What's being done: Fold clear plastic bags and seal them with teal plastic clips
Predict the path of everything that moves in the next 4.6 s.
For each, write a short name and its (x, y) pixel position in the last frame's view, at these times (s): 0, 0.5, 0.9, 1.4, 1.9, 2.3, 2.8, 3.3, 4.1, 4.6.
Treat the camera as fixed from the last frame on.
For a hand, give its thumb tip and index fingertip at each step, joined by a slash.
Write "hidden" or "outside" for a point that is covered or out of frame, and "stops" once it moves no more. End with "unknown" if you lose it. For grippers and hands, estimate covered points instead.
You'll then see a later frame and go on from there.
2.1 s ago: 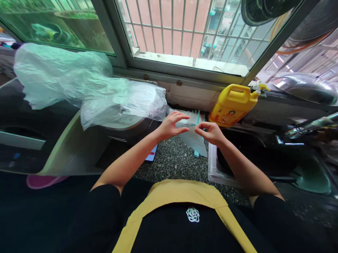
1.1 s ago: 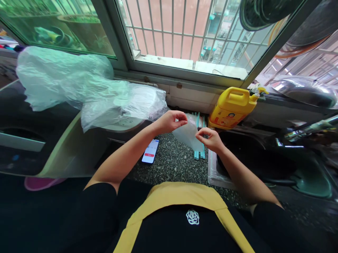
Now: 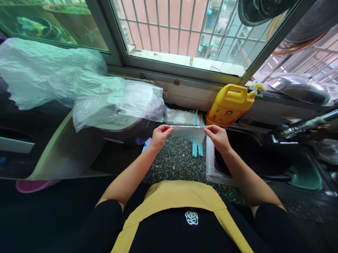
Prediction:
small clear plastic bag: (189, 134) (186, 131) (185, 130) (180, 131) (179, 134) (187, 133) (182, 129) (185, 129) (176, 136) (179, 131)
left hand: (174, 128)/(170, 129) (172, 123)/(168, 124) (169, 121)/(165, 123) (164, 122)/(159, 123) (159, 120)/(157, 122) (182, 126)/(181, 126) (177, 123)/(175, 125) (178, 127)/(176, 128) (184, 127)/(180, 130) (184, 126)/(182, 122)
right hand: (203, 129)/(204, 131) (203, 126)/(204, 129) (202, 123)/(203, 123) (195, 124)/(198, 116) (194, 125)/(195, 127) (193, 126)/(194, 127) (192, 135)/(192, 133) (195, 130)/(194, 133) (178, 128)/(176, 129) (181, 129)/(181, 133)

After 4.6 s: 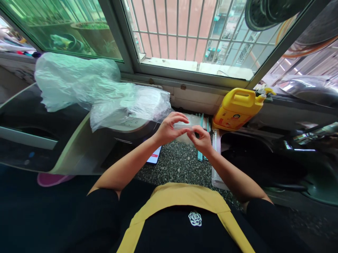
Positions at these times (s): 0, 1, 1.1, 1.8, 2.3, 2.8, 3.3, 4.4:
left hand: (189, 129)/(188, 125) (185, 128)/(182, 130) (185, 129)/(182, 130) (186, 127)/(183, 129) (186, 131)/(183, 133) (185, 131)/(182, 133) (184, 130)/(179, 132) (181, 128)/(177, 129)
right hand: (186, 132)/(187, 136) (194, 131)/(193, 126) (195, 129)/(194, 129) (195, 130)/(195, 133) (190, 133)/(191, 132) (193, 132)/(194, 134) (190, 137)/(191, 136) (192, 131)/(192, 133)

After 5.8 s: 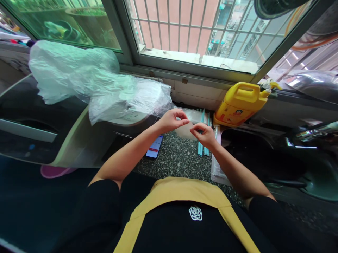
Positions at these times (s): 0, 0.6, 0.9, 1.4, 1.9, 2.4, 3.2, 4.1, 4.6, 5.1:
small clear plastic bag: (185, 131) (190, 129) (190, 130) (189, 134) (190, 131) (191, 131) (178, 141) (175, 148) (178, 146) (180, 143)
teal plastic sealing clip: hidden hidden hidden hidden hidden hidden (206, 144) (209, 141) (197, 133) (187, 145)
left hand: (189, 121)/(186, 122) (166, 140)/(168, 136) (182, 126)/(185, 125) (187, 128)/(182, 129) (187, 126)/(184, 126) (188, 128)/(182, 129) (176, 139)/(171, 140) (174, 144)/(169, 145) (176, 142)/(171, 144) (177, 140)/(173, 141)
right hand: (190, 128)/(190, 132) (197, 130)/(197, 133) (195, 131)/(196, 133) (195, 127)/(196, 129) (196, 127)/(196, 129) (197, 125)/(198, 130) (209, 142)/(208, 144) (207, 145)/(210, 146) (200, 141)/(200, 140) (191, 150)/(191, 150)

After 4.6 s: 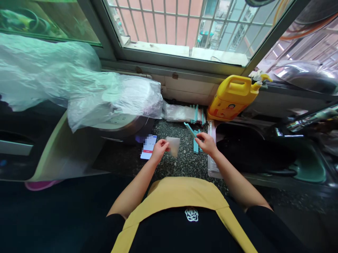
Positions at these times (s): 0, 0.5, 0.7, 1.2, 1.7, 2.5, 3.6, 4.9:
teal plastic sealing clip: (191, 131) (182, 144) stops
left hand: (171, 142)/(166, 144) (172, 140)/(168, 141) (171, 138)/(168, 140) (172, 139)/(170, 140) (173, 139)/(171, 140) (172, 138)/(173, 139) (175, 138)/(176, 143) (175, 138)/(175, 143)
right hand: (195, 138)/(195, 138) (186, 149)/(186, 149) (187, 149)/(186, 149) (188, 147)/(187, 148) (190, 144)/(187, 146) (188, 143)/(186, 147) (189, 146)/(188, 145) (189, 145)/(187, 145)

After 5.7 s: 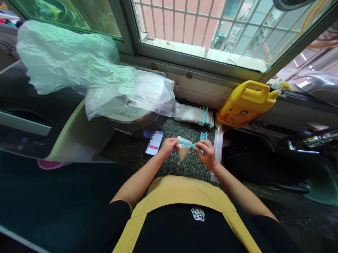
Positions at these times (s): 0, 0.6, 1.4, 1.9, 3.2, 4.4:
teal plastic sealing clip: (190, 144) (194, 143) (203, 144) (209, 143) (210, 145) (211, 141)
right hand: (194, 147)/(193, 146) (200, 145)/(198, 143) (209, 144)/(208, 143) (214, 144)/(213, 143) (207, 143)/(208, 143) (209, 139)/(209, 139)

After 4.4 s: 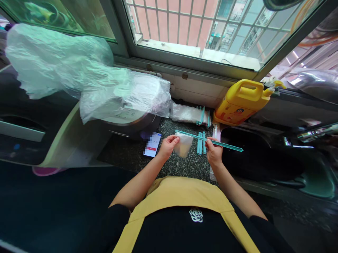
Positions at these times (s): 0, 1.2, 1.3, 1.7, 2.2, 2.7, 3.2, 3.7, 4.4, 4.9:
teal plastic sealing clip: (209, 141) (204, 141) (204, 141) (203, 141) (201, 142) stops
left hand: (181, 138)/(179, 139) (180, 138)/(176, 136) (178, 138)/(175, 136) (178, 139)/(176, 134) (180, 138)/(177, 136) (178, 138)/(175, 135) (174, 136)/(174, 135) (176, 140)/(175, 138) (180, 141)/(179, 142) (176, 138)/(174, 139)
right hand: (207, 139)/(207, 138) (203, 139)/(204, 139) (202, 139)/(203, 139) (201, 139)/(202, 139) (199, 140)/(200, 140) (194, 140)/(195, 139) stops

